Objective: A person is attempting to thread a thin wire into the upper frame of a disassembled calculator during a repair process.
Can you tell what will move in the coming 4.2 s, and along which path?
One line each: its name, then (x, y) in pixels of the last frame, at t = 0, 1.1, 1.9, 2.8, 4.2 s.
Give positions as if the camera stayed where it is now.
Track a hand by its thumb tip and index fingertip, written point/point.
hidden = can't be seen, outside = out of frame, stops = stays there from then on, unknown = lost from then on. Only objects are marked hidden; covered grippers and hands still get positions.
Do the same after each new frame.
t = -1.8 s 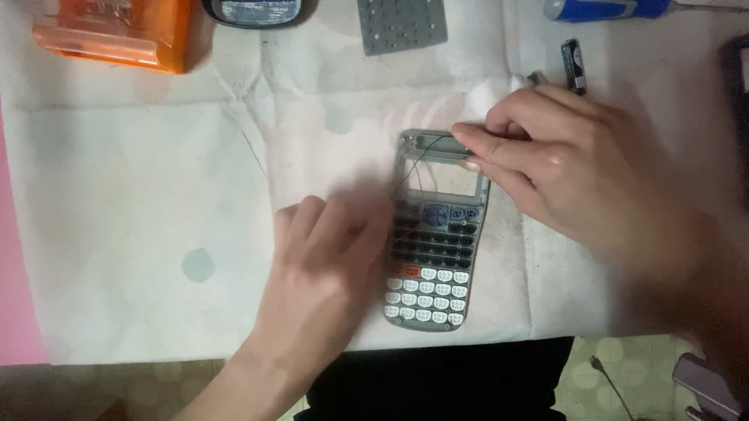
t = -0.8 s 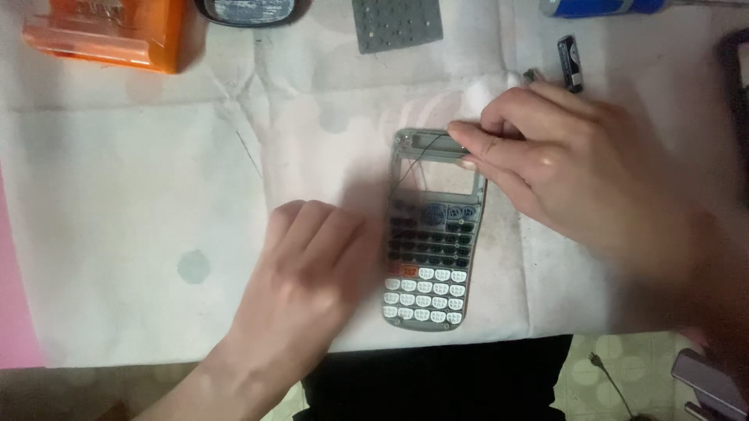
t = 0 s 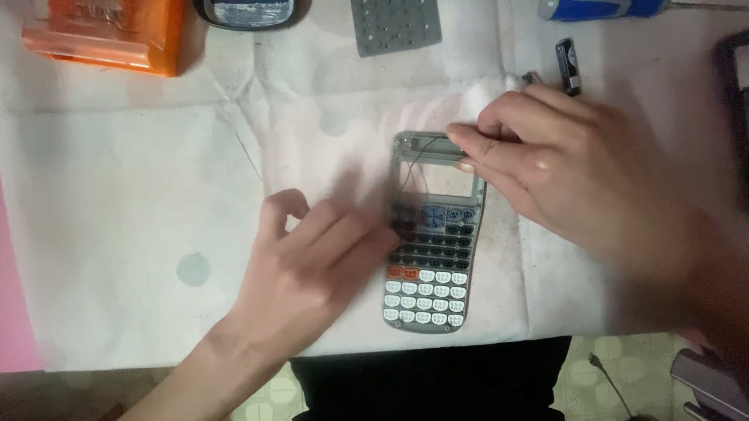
thin red wire: (425, 189) (414, 222) stops
thin black wire: (404, 181) (386, 177) (413, 159) (411, 166) (412, 168)
left hand: (374, 225)/(384, 236) (354, 175)/(352, 175) (409, 170)/(376, 187) (391, 140)/(364, 164) (384, 137)/(392, 152)
right hand: (469, 148)/(453, 135) (475, 139)/(472, 119) (443, 130)/(445, 129) (458, 125)/(429, 127) (464, 130)/(408, 128)

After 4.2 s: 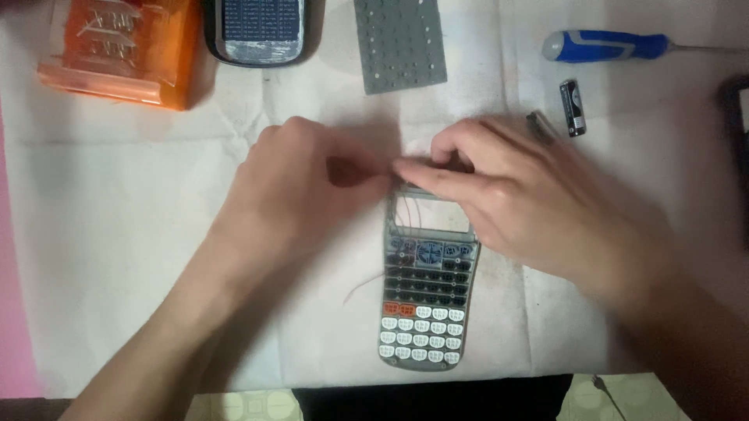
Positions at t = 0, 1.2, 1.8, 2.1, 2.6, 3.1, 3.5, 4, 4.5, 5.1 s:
thin red wire: (411, 257) (411, 257) (411, 257) (411, 257) (410, 261) (410, 260) (413, 212) (389, 272) (377, 283) (378, 284)
thin black wire: (407, 212) (406, 213) (405, 213) (405, 214) (403, 207) (399, 206) (391, 207) (402, 215) stops
left hand: (381, 180)/(389, 192) (384, 176)/(387, 193) (380, 178)/(388, 191) (377, 177)/(383, 187) (368, 187)/(365, 194) (377, 202)/(372, 202) (399, 215)/(372, 204) (394, 210)/(374, 203) (373, 203)/(371, 198) (384, 191)/(376, 189)
right hand: (462, 173)/(405, 170) (471, 172)/(410, 171) (463, 171)/(408, 166) (442, 168)/(409, 158) (395, 274)/(409, 224) (393, 272)/(406, 227) (390, 285)/(404, 224) (386, 273)/(387, 261) (374, 264)/(382, 271) (383, 272)/(384, 271)

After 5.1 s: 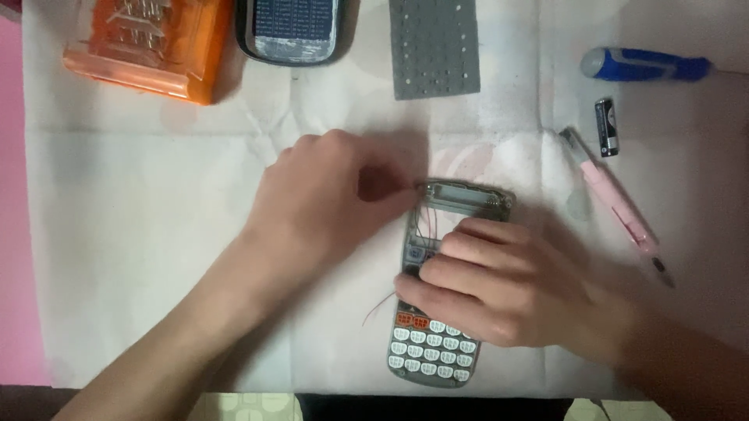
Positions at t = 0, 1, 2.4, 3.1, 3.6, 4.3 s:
thin red wire: (396, 291) (432, 269) (434, 277) stops
left hand: (407, 197)/(399, 194) (419, 211)/(400, 201) (408, 246)/(413, 193) (423, 232)/(417, 204) (402, 254)/(417, 198) (398, 220)/(375, 211)
right hand: (406, 281)/(406, 280) (430, 310)/(410, 290) (454, 208)/(436, 179) stops

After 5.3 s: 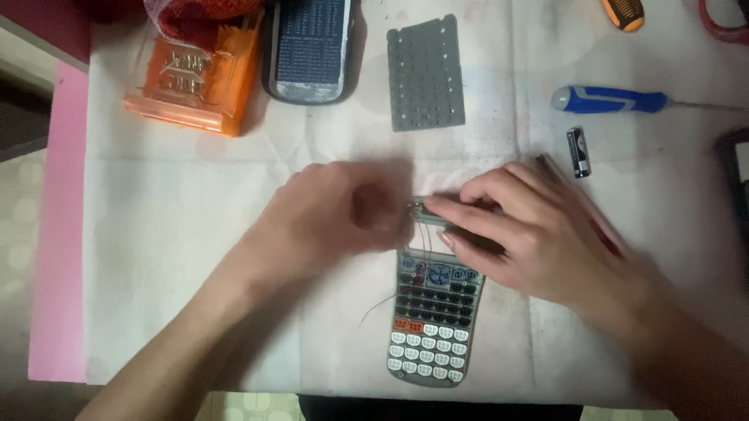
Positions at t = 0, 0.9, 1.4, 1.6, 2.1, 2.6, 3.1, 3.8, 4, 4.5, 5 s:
thin red wire: (420, 277) (420, 277) (420, 277) (420, 277) (420, 277) (420, 277) (420, 277) (420, 277) (413, 298) stops
left hand: (403, 236)/(377, 228) (410, 258)/(392, 214) (401, 251)/(387, 213) (407, 252)/(388, 219) (411, 257)/(386, 214) (407, 256)/(385, 214) (406, 256)/(389, 210) (404, 251)/(391, 215) (402, 249)/(389, 219) (399, 247)/(392, 219) (425, 248)/(394, 220)
right hand: (442, 229)/(427, 201) (443, 228)/(429, 204) (440, 226)/(427, 204) (441, 231)/(430, 203) (445, 235)/(428, 201) (445, 227)/(423, 202) (448, 236)/(431, 201) (450, 272)/(433, 275) (427, 298)/(412, 289) (425, 288)/(411, 279) (428, 285)/(414, 278)

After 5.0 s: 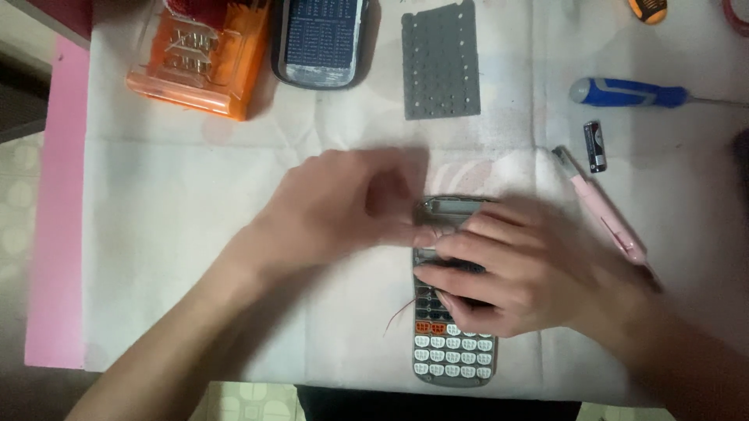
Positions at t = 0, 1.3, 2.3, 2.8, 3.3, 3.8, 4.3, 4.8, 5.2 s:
grey calculator front frame with keys: (454, 290) (457, 293) (462, 294) stops
thin red wire: (427, 291) (455, 245) (529, 174) (548, 194) (554, 221) (573, 218) (574, 209) (556, 179) (545, 159)
thin black wire: (429, 235) (416, 251) hidden hidden hidden hidden hidden hidden hidden
left hand: (436, 242)/(405, 212) (433, 189)/(389, 198) (451, 224)/(460, 197) (482, 260)/(501, 210) (473, 251)/(503, 201) (478, 253)/(510, 180) (471, 243)/(502, 167) (462, 231)/(491, 185) (453, 218)/(458, 190)
right hand: (439, 279)/(425, 272) (434, 280)/(436, 268) (514, 177)/(508, 175) (528, 203)/(529, 196) (535, 224)/(537, 223) (543, 216)/(547, 221) (537, 213)/(545, 201) (525, 175)/(542, 176) (518, 157)/(536, 157)

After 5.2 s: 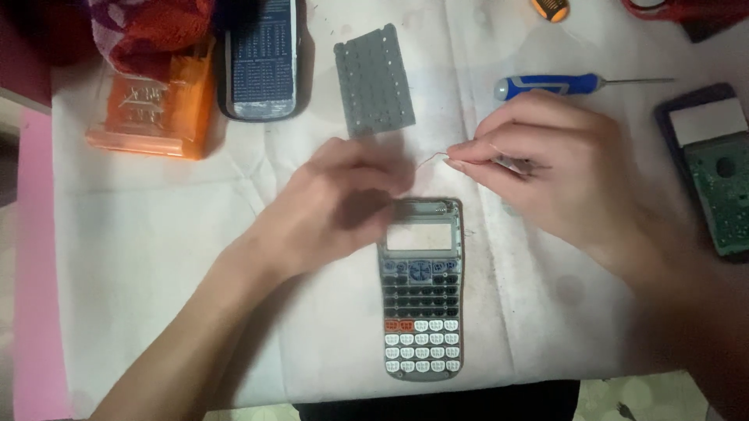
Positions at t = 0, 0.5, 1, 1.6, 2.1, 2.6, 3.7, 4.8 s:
thin red wire: (446, 154) (446, 152) (452, 165) (467, 204) (470, 211) (472, 204) (460, 227) (458, 236)
left hand: (399, 218)/(401, 193) (378, 206)/(412, 198) (381, 204)/(413, 183) (379, 206)/(414, 198) (384, 202)/(417, 197) (376, 211)/(408, 208) (383, 209)/(409, 203) (398, 220)/(402, 209)
right hand: (443, 155)/(458, 153) (444, 150)/(464, 152) (451, 162)/(465, 163) (470, 208)/(476, 204) (473, 203)/(476, 207) (478, 205)/(478, 205) (456, 232)/(468, 222) (440, 304)/(462, 233)

